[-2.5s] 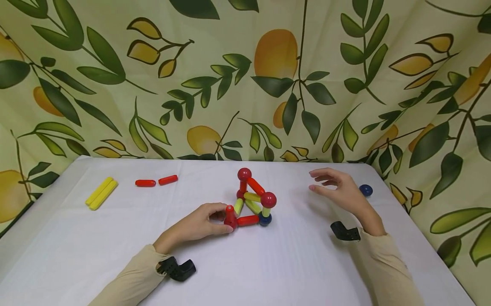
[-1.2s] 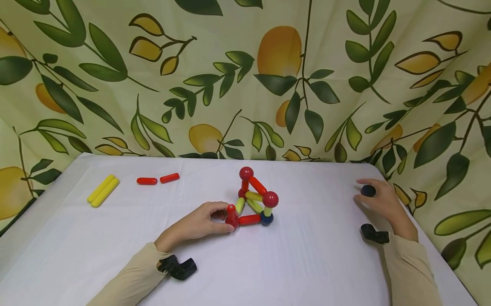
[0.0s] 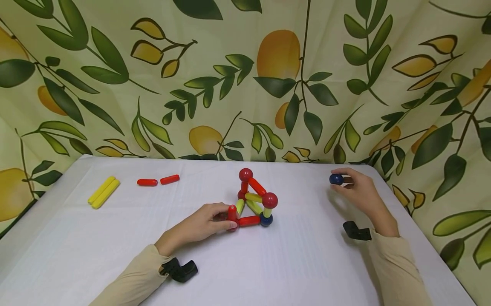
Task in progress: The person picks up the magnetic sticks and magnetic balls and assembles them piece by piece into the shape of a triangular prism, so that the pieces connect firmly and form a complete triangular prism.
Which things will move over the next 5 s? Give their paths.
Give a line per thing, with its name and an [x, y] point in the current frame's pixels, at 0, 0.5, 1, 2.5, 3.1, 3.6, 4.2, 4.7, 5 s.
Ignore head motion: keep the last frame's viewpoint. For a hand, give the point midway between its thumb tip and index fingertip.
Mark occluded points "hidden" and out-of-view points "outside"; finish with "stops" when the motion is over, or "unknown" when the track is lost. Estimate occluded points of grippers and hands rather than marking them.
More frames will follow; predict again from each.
blue magnetic ball: [336, 179] [318, 174] [302, 180] [246, 195] [233, 203] stops
right hand: [337, 181] [318, 177] [301, 182] [245, 202] [230, 211] stops

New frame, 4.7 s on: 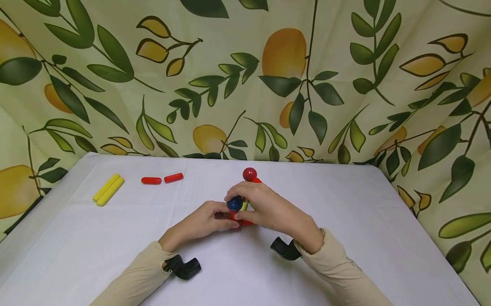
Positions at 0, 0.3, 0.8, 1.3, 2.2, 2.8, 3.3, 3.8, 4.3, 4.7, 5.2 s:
left hand: [242, 225] [242, 225] [242, 224] [242, 225] [240, 224] [230, 216] [212, 198] [188, 187] [165, 181] [153, 176] [137, 177]
right hand: [233, 211] [233, 211] [246, 200] [270, 197] [268, 216] [267, 220] stops

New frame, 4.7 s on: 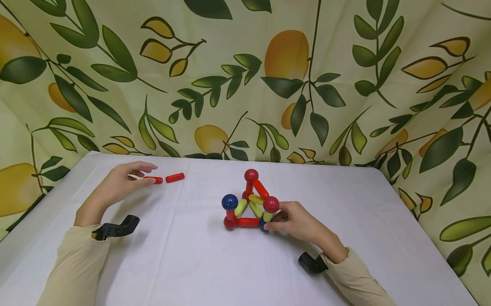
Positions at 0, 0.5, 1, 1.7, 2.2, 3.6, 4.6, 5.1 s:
magnetic stick and ball prism frame: [252, 206] [252, 205] [252, 205] [252, 205] [252, 205] [252, 205] [260, 197] [260, 197]
blue magnetic ball: [229, 202] [229, 202] [229, 202] [230, 202] [230, 202] [229, 202] [239, 190] [240, 190]
long yellow magnetic stick: [114, 189] [114, 189] [114, 189] [133, 189] [133, 184] [183, 179] [217, 183] [229, 186]
left hand: [155, 176] [139, 177] [130, 182] [135, 188] [136, 184] [185, 177] [217, 180] [227, 182]

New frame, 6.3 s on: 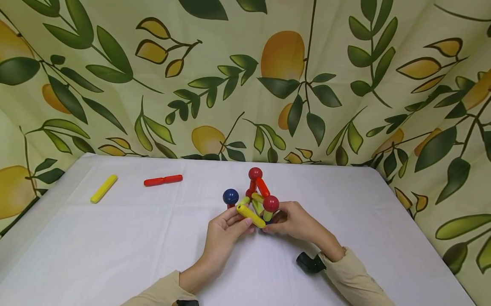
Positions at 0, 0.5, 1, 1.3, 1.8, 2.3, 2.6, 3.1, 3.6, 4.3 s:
left hand: [252, 214] [249, 215] [249, 214] [248, 215] [246, 224] [229, 215] [219, 204] [204, 186] [193, 176] [178, 176]

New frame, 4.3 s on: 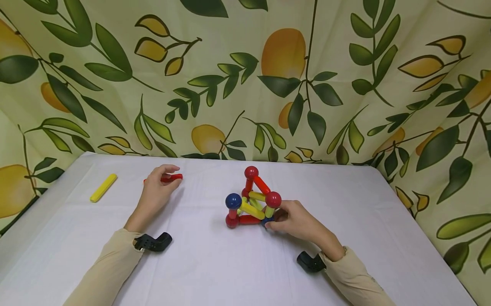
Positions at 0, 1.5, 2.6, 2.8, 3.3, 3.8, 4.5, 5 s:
magnetic stick and ball prism frame: [252, 201] [253, 202] [252, 201] [251, 201] [248, 203] [245, 206] stops
blue magnetic ball: [233, 201] [234, 201] [233, 200] [232, 200] [229, 203] [225, 205] stops
long yellow magnetic stick: [252, 211] [253, 211] [252, 210] [251, 211] [248, 213] [245, 215] [243, 218] [245, 220]
short red magnetic stick: [174, 177] [177, 183] [194, 183] [199, 180] [212, 182] [221, 188] [236, 199] [243, 205]
short red magnetic stick: [146, 181] [155, 177] stops
left hand: [178, 175] [184, 185] [200, 182] [205, 180] [217, 182] [226, 188] [242, 201] [248, 207]
right hand: [268, 223] [268, 223] [267, 223] [267, 222] [264, 224] [261, 226] [258, 228] [257, 228]

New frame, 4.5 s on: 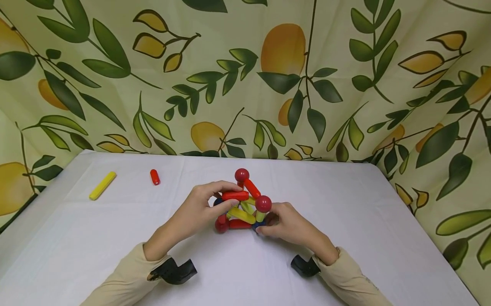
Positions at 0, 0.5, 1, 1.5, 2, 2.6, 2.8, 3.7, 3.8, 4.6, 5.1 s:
magnetic stick and ball prism frame: [243, 205] [243, 205] [243, 205] [243, 205] [246, 205] [251, 205] stops
blue magnetic ball: [219, 202] [221, 204] [222, 206] [222, 206] [230, 211] [240, 216] [249, 220] [256, 219] stops
long yellow magnetic stick: [242, 216] [245, 217] [246, 217] [245, 218] [247, 216] [256, 216] [263, 215] hidden hidden hidden hidden
short red magnetic stick: [236, 196] [242, 201] [243, 203] [243, 204] [250, 204] [257, 205] [262, 204] [266, 201] stops
left hand: [241, 198] [248, 205] [248, 207] [247, 209] [240, 203] [220, 187] [210, 180] [174, 170] [168, 171] [129, 173] [115, 174]
right hand: [257, 225] [257, 226] [256, 226] [257, 226] [262, 223] [264, 216] [269, 214] [270, 208] [270, 208] [275, 222] [262, 236]

